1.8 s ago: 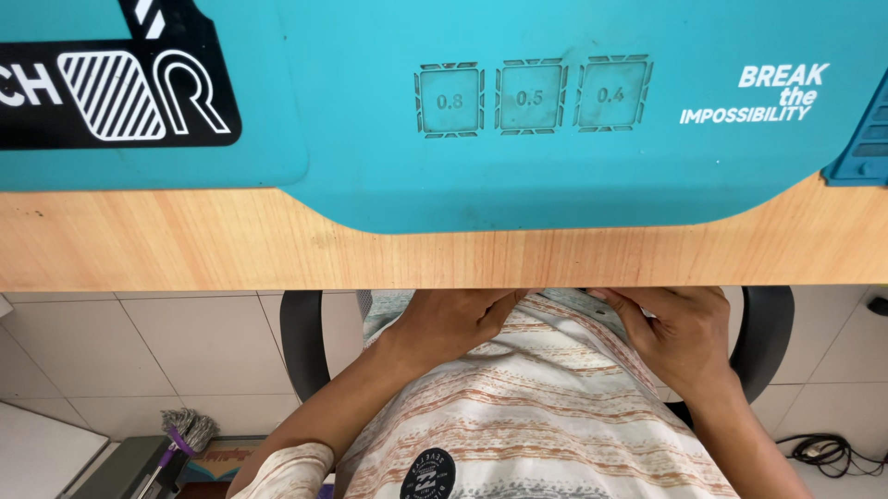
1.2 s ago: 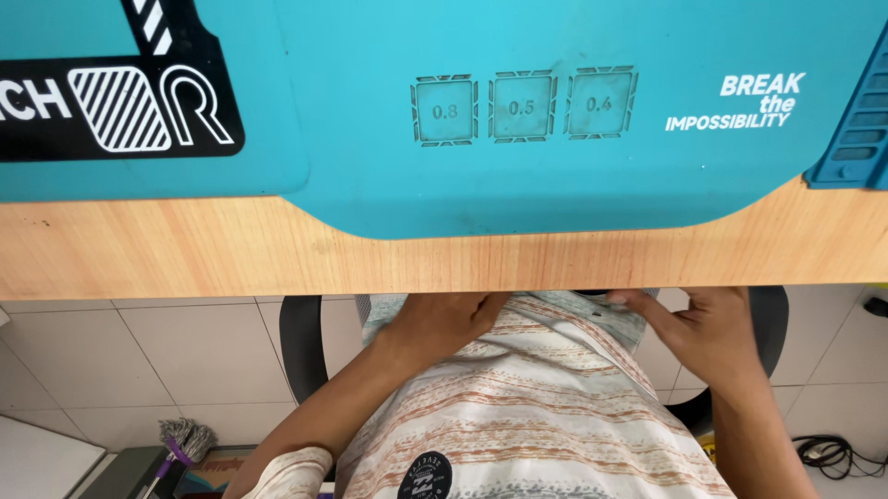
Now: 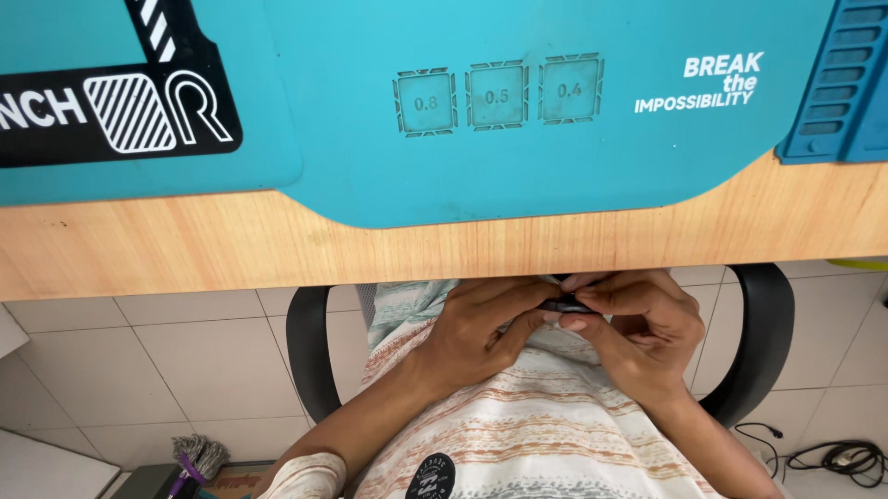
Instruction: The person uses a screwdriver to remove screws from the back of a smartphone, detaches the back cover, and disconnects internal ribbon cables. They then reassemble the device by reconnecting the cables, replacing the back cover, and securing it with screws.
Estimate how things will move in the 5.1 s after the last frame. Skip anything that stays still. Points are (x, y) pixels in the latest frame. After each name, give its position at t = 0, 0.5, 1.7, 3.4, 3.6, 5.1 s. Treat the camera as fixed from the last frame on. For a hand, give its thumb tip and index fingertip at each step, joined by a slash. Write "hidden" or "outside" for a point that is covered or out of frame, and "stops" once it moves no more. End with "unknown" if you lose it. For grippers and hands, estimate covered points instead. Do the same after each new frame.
black smartphone: (570, 302) (577, 308) (593, 316) (574, 311) (567, 300) (609, 319)
left hand: (553, 313)/(565, 298) (548, 317)/(561, 302) (561, 335)/(573, 315) (577, 331)/(560, 310) (569, 330)/(561, 303) (611, 336)/(600, 320)
right hand: (558, 324)/(582, 305) (600, 314)/(599, 301) (621, 332)/(632, 324) unknown

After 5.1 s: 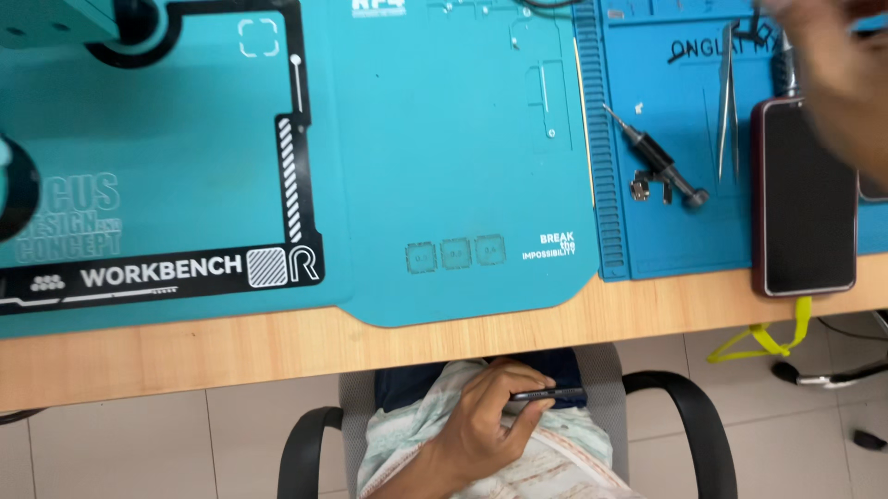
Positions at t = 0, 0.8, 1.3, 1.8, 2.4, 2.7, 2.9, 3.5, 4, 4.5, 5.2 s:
left hand: (550, 407)/(541, 398) (538, 398)/(536, 380) (538, 398)/(533, 378) (538, 404)/(528, 385) (565, 415)/(555, 397) (564, 411)/(555, 396) (564, 410)/(556, 395) (559, 415)/(547, 395) (545, 405)/(535, 387) (547, 411)/(535, 396) (548, 403)/(538, 390)
right hand: (719, 19)/(733, 19) outside (716, 3)/outside unknown

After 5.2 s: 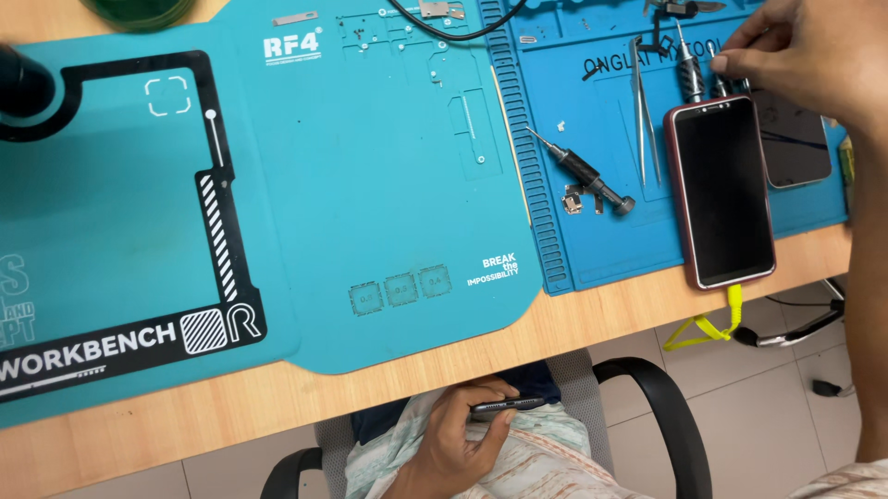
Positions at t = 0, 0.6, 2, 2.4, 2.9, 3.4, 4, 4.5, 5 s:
black-grip screwdriver with gray star cap: (688, 75) (688, 75) (883, 29) (850, 201) (687, 384) (594, 401) (594, 401) (566, 402) (577, 404)
black and silver precision screwdriver: (581, 171) (578, 159) (592, 218) stops
right hand: (713, 72)/(732, 67) (583, 184)/(578, 152) outside (780, 192)/outside (654, 405)/(752, 353) (577, 420)/(643, 388) (574, 414)/(603, 437) (543, 418)/(600, 394) (552, 428)/(537, 401)

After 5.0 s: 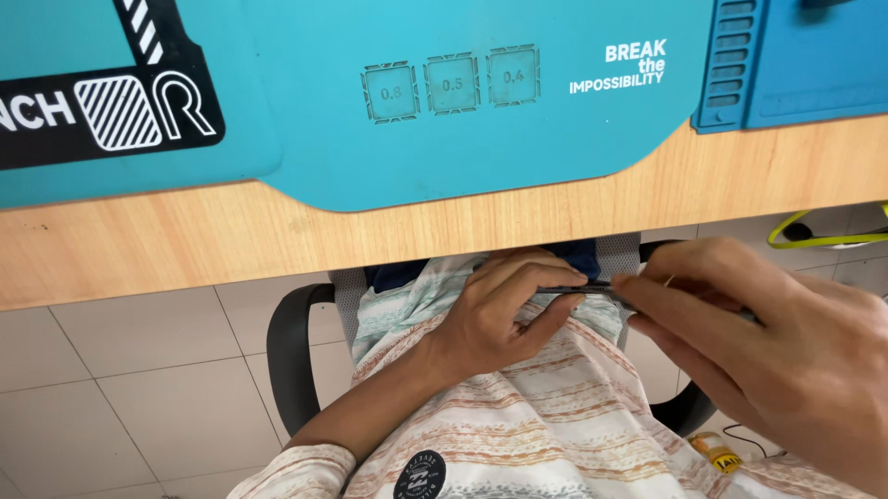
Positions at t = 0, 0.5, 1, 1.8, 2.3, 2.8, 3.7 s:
black-grip screwdriver with gray star cap: (715, 306) (704, 322) (625, 300) (623, 305) (641, 307) (723, 217) hidden
right hand: (644, 324)/(629, 286) (634, 348)/(619, 308) (608, 341)/(629, 278) (663, 335)/(619, 296) (622, 357)/(625, 275) unknown

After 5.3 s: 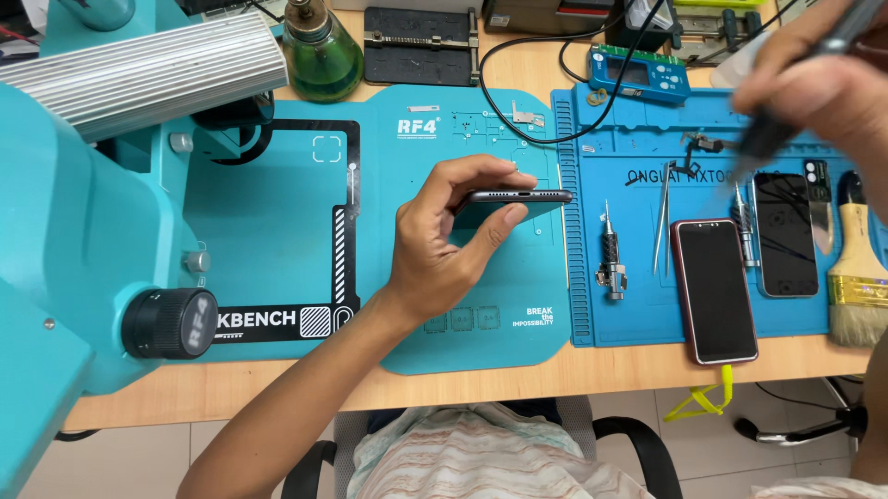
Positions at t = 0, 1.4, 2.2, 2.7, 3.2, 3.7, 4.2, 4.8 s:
black-grip screwdriver with gray star cap: (791, 97) hidden hidden hidden (727, 105) (594, 165) (588, 166) (576, 185)
left hand: (523, 217)/(513, 186) (508, 215)/(511, 191) (506, 213)/(504, 187) (509, 212)/(507, 184) (504, 212)/(506, 182) stops
right hand: (793, 80)/(769, 113) (699, 150)/(658, 147) (682, 146)/(652, 147) (696, 140)/(662, 147) (663, 114)/(670, 114) (536, 194)/(535, 190) (535, 194)/(531, 192) (563, 199)/(538, 179)

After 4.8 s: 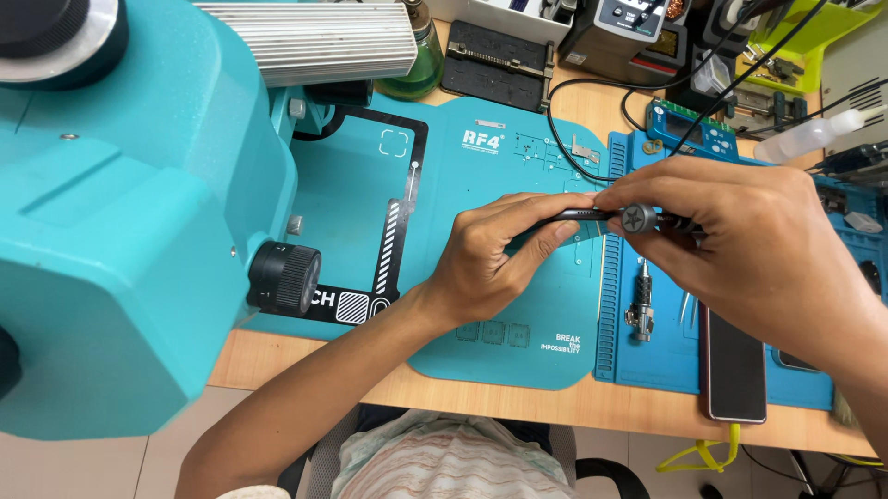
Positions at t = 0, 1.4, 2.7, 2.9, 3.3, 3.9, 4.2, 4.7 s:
black-grip screwdriver with gray star cap: (652, 219) (751, 158) (694, 157) (677, 165) (697, 142) (683, 149) (692, 140) (689, 142)
left hand: (572, 236)/(591, 207) (572, 232)/(589, 205) (571, 224)/(591, 200) (570, 223)/(589, 196) stops
right hand: (636, 230)/(616, 207) (692, 164)/(769, 128) (636, 189)/(648, 154) (649, 206)/(643, 154) (646, 188)/(637, 126) (630, 162)/(645, 125) (625, 186)/(630, 121) (626, 188)/(623, 123)

